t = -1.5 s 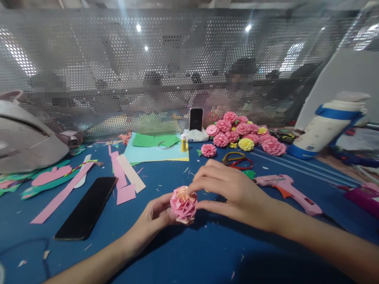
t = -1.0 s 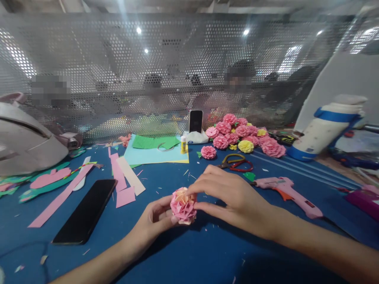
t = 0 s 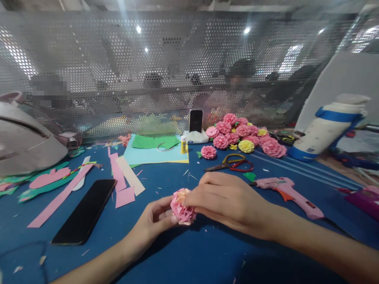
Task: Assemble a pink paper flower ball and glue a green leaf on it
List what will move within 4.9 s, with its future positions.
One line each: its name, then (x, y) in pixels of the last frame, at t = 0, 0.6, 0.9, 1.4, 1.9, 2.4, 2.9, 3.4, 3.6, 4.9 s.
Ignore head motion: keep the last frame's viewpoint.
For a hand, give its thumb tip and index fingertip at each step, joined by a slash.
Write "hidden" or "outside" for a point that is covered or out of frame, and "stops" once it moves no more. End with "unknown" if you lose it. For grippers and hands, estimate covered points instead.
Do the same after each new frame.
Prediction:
pink paper flower ball: (184, 207) (183, 206) (185, 207) (185, 208) (182, 204) (184, 208) (187, 203) (192, 198) (201, 187) (192, 215)
left hand: (181, 215)/(188, 199) (180, 217)/(182, 193) (182, 218)/(183, 191) (181, 219)/(182, 191) (180, 216)/(178, 189) (183, 222)/(181, 193) (179, 204)/(181, 197) (176, 201)/(180, 200) (171, 197)/(180, 199) (159, 195)/(164, 191)
right hand: (197, 207)/(185, 203) (194, 206)/(192, 208) (202, 190)/(198, 191) (198, 203)/(195, 206) (196, 201)/(192, 198) (193, 201)/(197, 204) (190, 198)/(179, 183) (194, 207)/(180, 173) (206, 173)/(185, 177) (194, 237)/(171, 189)

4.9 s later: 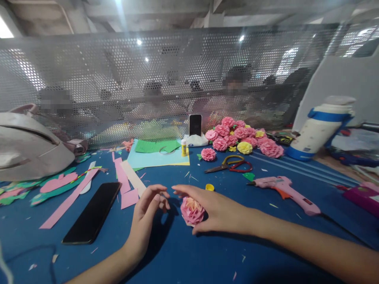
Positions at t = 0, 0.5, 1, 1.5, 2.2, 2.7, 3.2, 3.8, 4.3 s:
pink paper flower ball: (192, 211) (183, 215) (186, 214) (188, 215) (189, 220) (177, 209) (175, 213) stops
left hand: (162, 193)/(166, 190) (168, 201)/(174, 202) (166, 200)/(173, 200) (170, 202)/(177, 201) (162, 170)/(164, 162) (146, 147)/(142, 143) (146, 152)/(143, 147) (146, 151)/(142, 147) unknown
right hand: (195, 232)/(173, 188) (193, 235)/(173, 188) (193, 230)/(175, 192) (189, 221)/(176, 196) (215, 219)/(208, 227) (195, 247)/(181, 214) (243, 165)/(238, 164) (237, 170)/(243, 170) (237, 169)/(242, 170)

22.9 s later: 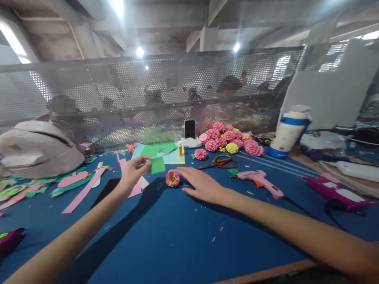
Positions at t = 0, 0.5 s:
small green paper square: (157, 165) (206, 220)
left hand: (153, 160)/(152, 160) (196, 215)/(199, 213)
right hand: (183, 190)/(174, 171) (226, 222)/(213, 206)

